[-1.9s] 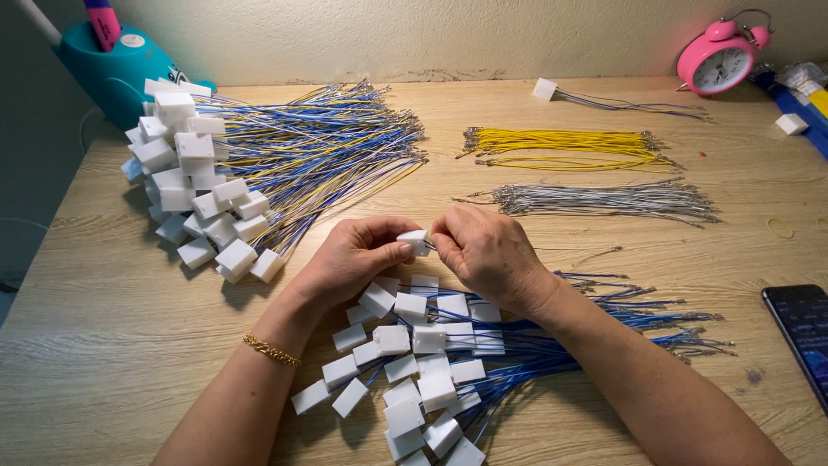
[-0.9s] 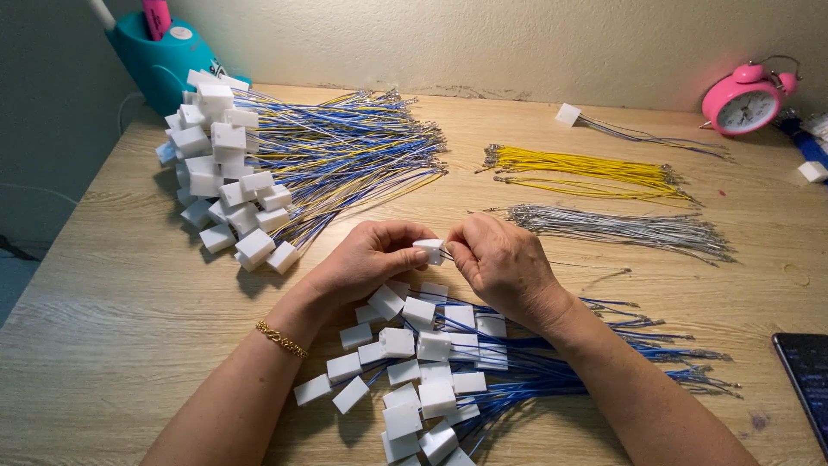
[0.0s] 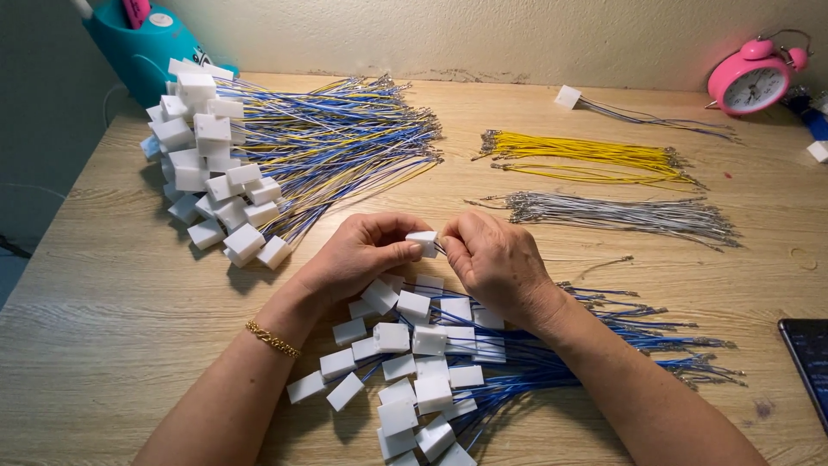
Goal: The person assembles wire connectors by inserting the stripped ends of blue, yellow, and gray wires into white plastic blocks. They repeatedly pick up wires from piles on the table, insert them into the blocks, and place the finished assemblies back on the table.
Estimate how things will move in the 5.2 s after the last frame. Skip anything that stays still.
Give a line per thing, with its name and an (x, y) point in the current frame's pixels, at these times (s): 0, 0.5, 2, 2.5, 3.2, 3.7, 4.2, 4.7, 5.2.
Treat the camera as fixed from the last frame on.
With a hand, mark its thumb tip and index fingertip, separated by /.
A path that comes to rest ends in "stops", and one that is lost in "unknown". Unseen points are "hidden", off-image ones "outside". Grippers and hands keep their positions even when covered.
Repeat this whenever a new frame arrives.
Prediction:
gray wire: (536, 264) (534, 259) (536, 257) (538, 263) (538, 262) (527, 233) (510, 223) stops
left hand: (422, 253)/(431, 236) (421, 241)/(432, 224) (419, 238)/(433, 219) (422, 244)/(434, 226) (422, 238)/(435, 221) stops
right hand: (442, 237)/(450, 244) (447, 226)/(448, 229) (452, 228)/(453, 233) (446, 230)/(449, 235) (449, 224)/(452, 229) (554, 237)/(551, 251) (531, 168)/(537, 176) (519, 143)/(519, 141) (519, 152)/(522, 151)

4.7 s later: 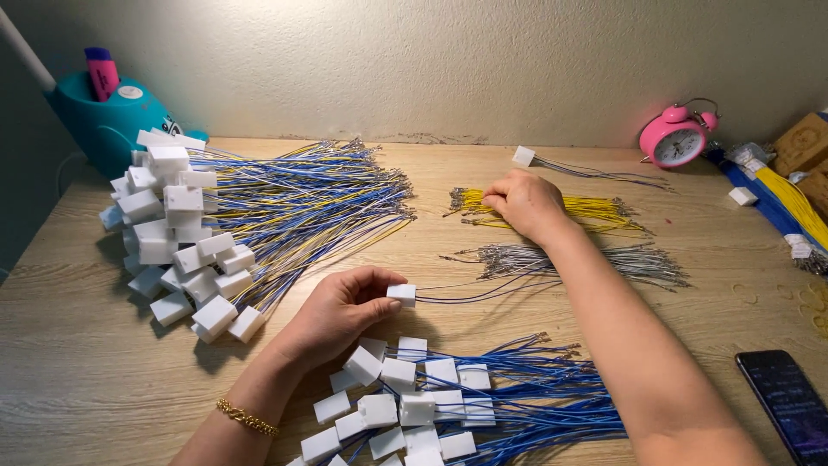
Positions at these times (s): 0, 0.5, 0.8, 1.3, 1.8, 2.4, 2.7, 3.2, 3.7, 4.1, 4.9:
yellow wire: hidden hidden hidden (545, 207) (546, 205) (533, 244) (508, 278) (513, 282) (515, 283) (516, 298) (512, 304)
right hand: (486, 199)/(486, 198) (487, 207)/(490, 206) (488, 208)/(494, 206) (485, 206)/(494, 205) (503, 192)/(504, 190) (480, 231)/(485, 236) (440, 280)/(451, 288) (442, 287)/(448, 292) (442, 285)/(449, 291) (446, 292)/(445, 297) (430, 288)/(436, 297)

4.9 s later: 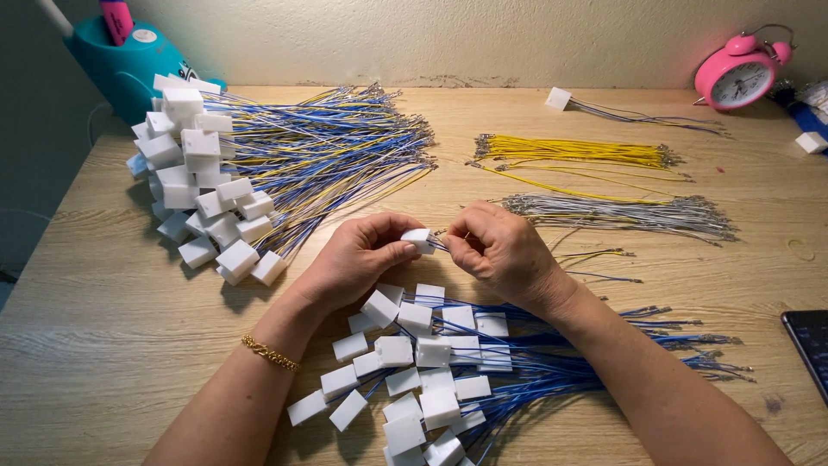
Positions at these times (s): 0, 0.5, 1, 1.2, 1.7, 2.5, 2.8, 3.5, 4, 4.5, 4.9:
white connector block with blue wires: (417, 239) (418, 241) (420, 242) (420, 244) (415, 235) (172, 72) (177, 72) (168, 84) stops
yellow wire: (533, 251) (534, 253) (537, 258) (539, 260) (513, 226) (313, 86) (299, 110) hidden hidden hidden hidden
left hand: (416, 248)/(425, 231) (416, 246)/(428, 233) (416, 249)/(425, 232) (417, 250)/(426, 233) (412, 241)/(422, 224) (178, 80)/(170, 59) (192, 73)/(174, 63) (417, 248)/(433, 229) (429, 274)/(447, 253) (409, 296)/(444, 281) (423, 304)/(445, 278)
right hand: (448, 234)/(453, 243) (445, 232)/(451, 242) (443, 237)/(446, 246) (444, 236)/(441, 246) (501, 233)/(507, 256) (431, 99)/(429, 101) (417, 160)/(413, 146) (472, 323)/(478, 320) (487, 324)/(501, 326) (529, 345)/(531, 341) (495, 356)/(511, 350)

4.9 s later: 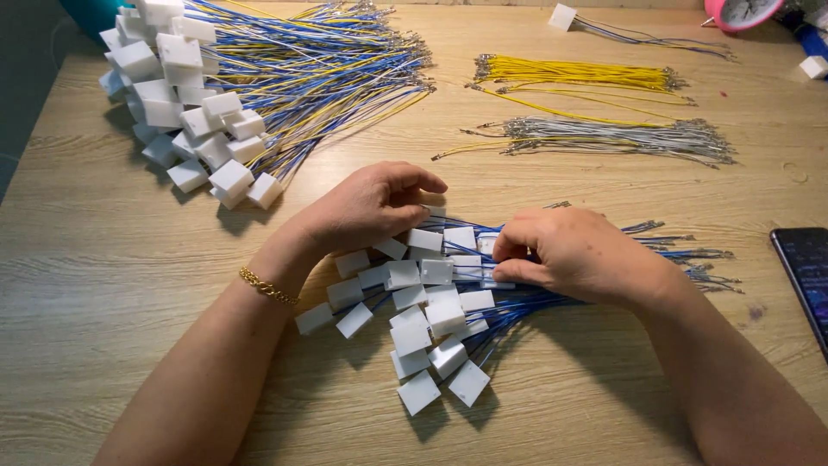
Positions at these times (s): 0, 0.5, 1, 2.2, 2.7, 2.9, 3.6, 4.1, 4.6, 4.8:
white connector block with blue wires: (436, 271) (439, 269) (454, 178) (415, 172) (407, 161) (409, 158) (413, 163) stops
yellow wire: (517, 144) (517, 144) (517, 144) (517, 144) (529, 136) (542, 152) (534, 173) (534, 176) (531, 182) (529, 184)
left hand: (424, 222)/(445, 199) (428, 218)/(444, 196) (443, 158)/(467, 130) (407, 178)/(418, 144) (404, 168)/(409, 139) (408, 161)/(414, 138) (410, 167)/(418, 145) (409, 170)/(419, 148) stops
right hand: (496, 270)/(511, 265) (487, 279)/(510, 269) (505, 204)/(506, 207) (522, 137)/(515, 136) (455, 132)/(467, 132) (466, 122)/(469, 127) (462, 154)/(469, 160) (461, 150)/(466, 158) (453, 149)/(459, 160) (446, 164)/(453, 169)

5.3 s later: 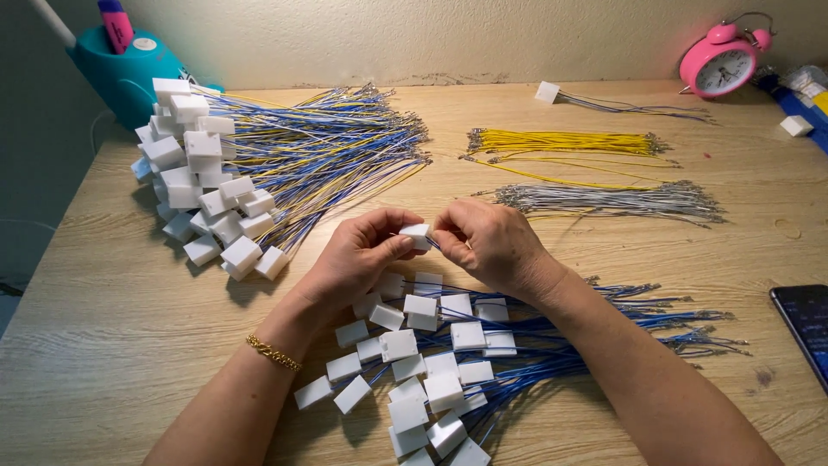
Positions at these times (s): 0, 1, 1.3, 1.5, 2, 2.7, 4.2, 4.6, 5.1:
yellow wire: (524, 256) (527, 258) (526, 259) (525, 258) (526, 259) (499, 253) hidden hidden hidden
yellow wire: (556, 184) (554, 178) (548, 173) (562, 155) (570, 141) (570, 141) hidden hidden hidden
gray wire: hidden hidden hidden hidden hidden (581, 203) (538, 255) (532, 258) (521, 258)
right hand: (439, 230)/(445, 235) (547, 168)/(546, 169) (533, 172)/(537, 170) (542, 153)/(542, 155) (529, 168)/(530, 163) (498, 184)/(498, 186) (452, 230)/(460, 234) (448, 230)/(455, 239) (444, 230)/(447, 240)

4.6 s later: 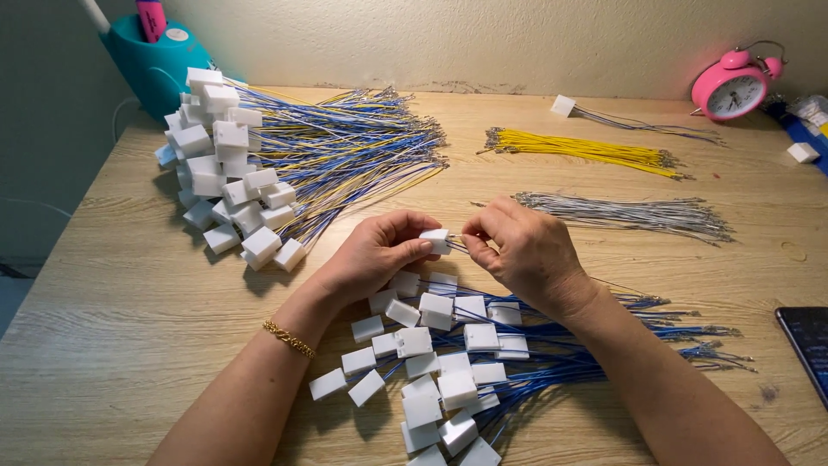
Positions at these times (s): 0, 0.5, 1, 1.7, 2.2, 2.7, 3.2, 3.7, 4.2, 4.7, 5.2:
white connector block with blue wires: (435, 241) (435, 242) (435, 245) (435, 244) (436, 245) (435, 247) (436, 246) (438, 246) (382, 185) (227, 60) (219, 88)
yellow wire: hidden hidden hidden hidden hidden hidden hidden hidden (480, 197) (339, 73) hidden
gray wire: (550, 263) (539, 263) (521, 261) (523, 261) (528, 265) (528, 266) (528, 266) (530, 266) (480, 199) (338, 71) hidden
left hand: (435, 246)/(444, 228) (434, 248)/(444, 230) (434, 249)/(444, 233) (432, 248)/(443, 231) (434, 249)/(444, 233) (434, 250)/(444, 235) (436, 250)/(447, 236) (436, 250)/(446, 235) (374, 187)/(383, 169) (213, 54)/(210, 41) (246, 105)/(212, 57)
right hand: (467, 231)/(474, 240) (464, 232)/(467, 241) (454, 238)/(460, 241) (461, 241)/(466, 244) (462, 243)/(467, 247) (460, 241)/(463, 247) (458, 240)/(464, 246) (459, 236)/(459, 241) (562, 211)/(549, 227) (435, 95)/(437, 95) (453, 163)/(446, 142)

